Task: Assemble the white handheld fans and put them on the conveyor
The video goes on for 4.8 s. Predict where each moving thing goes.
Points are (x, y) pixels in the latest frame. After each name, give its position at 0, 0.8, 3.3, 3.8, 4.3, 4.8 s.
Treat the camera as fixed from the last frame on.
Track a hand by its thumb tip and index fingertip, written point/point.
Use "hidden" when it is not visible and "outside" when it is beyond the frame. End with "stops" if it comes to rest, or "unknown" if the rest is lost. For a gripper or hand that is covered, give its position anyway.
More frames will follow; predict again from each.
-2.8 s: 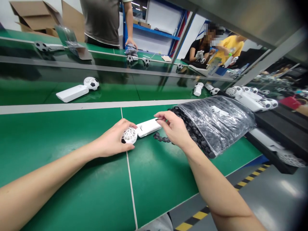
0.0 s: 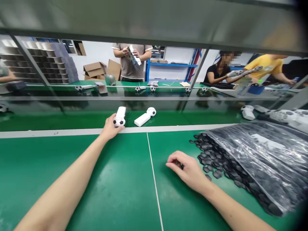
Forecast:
white handheld fan with soccer-ball head: (120, 117) (176, 122) stops
left hand: (124, 127)/(117, 114) (134, 135)/(127, 125) unknown
right hand: (169, 163)/(169, 166) (166, 172)/(167, 175) (181, 158)/(179, 156) (184, 153)/(184, 154) (182, 163)/(181, 160) (182, 166)/(179, 164)

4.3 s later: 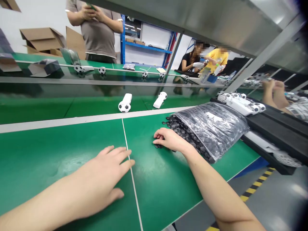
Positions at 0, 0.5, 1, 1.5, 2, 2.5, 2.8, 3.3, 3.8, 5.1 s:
small black plastic patch: (157, 139) (152, 142) (148, 144) (142, 144) (142, 144) (145, 139) (145, 139) (143, 139) (142, 142) (143, 144)
left hand: (122, 190)/(134, 164) (147, 186)/(151, 160) unknown
right hand: (154, 142)/(154, 140) (155, 145)/(153, 144) (150, 143)/(147, 144) (145, 143)/(142, 145) (144, 142)/(142, 144) (147, 139)/(143, 139) (146, 139)/(144, 139) (146, 139)/(144, 139) (145, 141)/(143, 144) (145, 143)/(144, 145)

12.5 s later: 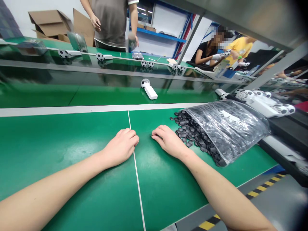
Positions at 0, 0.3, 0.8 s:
left hand: (133, 142)/(134, 146) (141, 148)/(137, 145) (141, 150)/(133, 151)

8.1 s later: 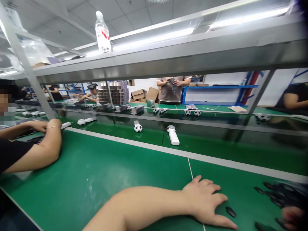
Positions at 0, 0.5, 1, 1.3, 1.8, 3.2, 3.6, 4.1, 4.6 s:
small black plastic patch: hidden hidden (234, 220) (233, 218) (239, 219) (245, 210) (245, 207) (237, 215) (241, 211)
small black plastic patch: (231, 212) (231, 212) (231, 212) (231, 212) (230, 211) hidden (225, 211) (228, 216) (233, 216)
left hand: outside/(229, 199) (231, 220)/(221, 207) (231, 230)/(214, 223) (230, 227)/(214, 222) (232, 229)/(227, 215) (230, 218)/(239, 224) (227, 209)/(233, 212) (233, 207)/(232, 202) (238, 215)/(238, 213)

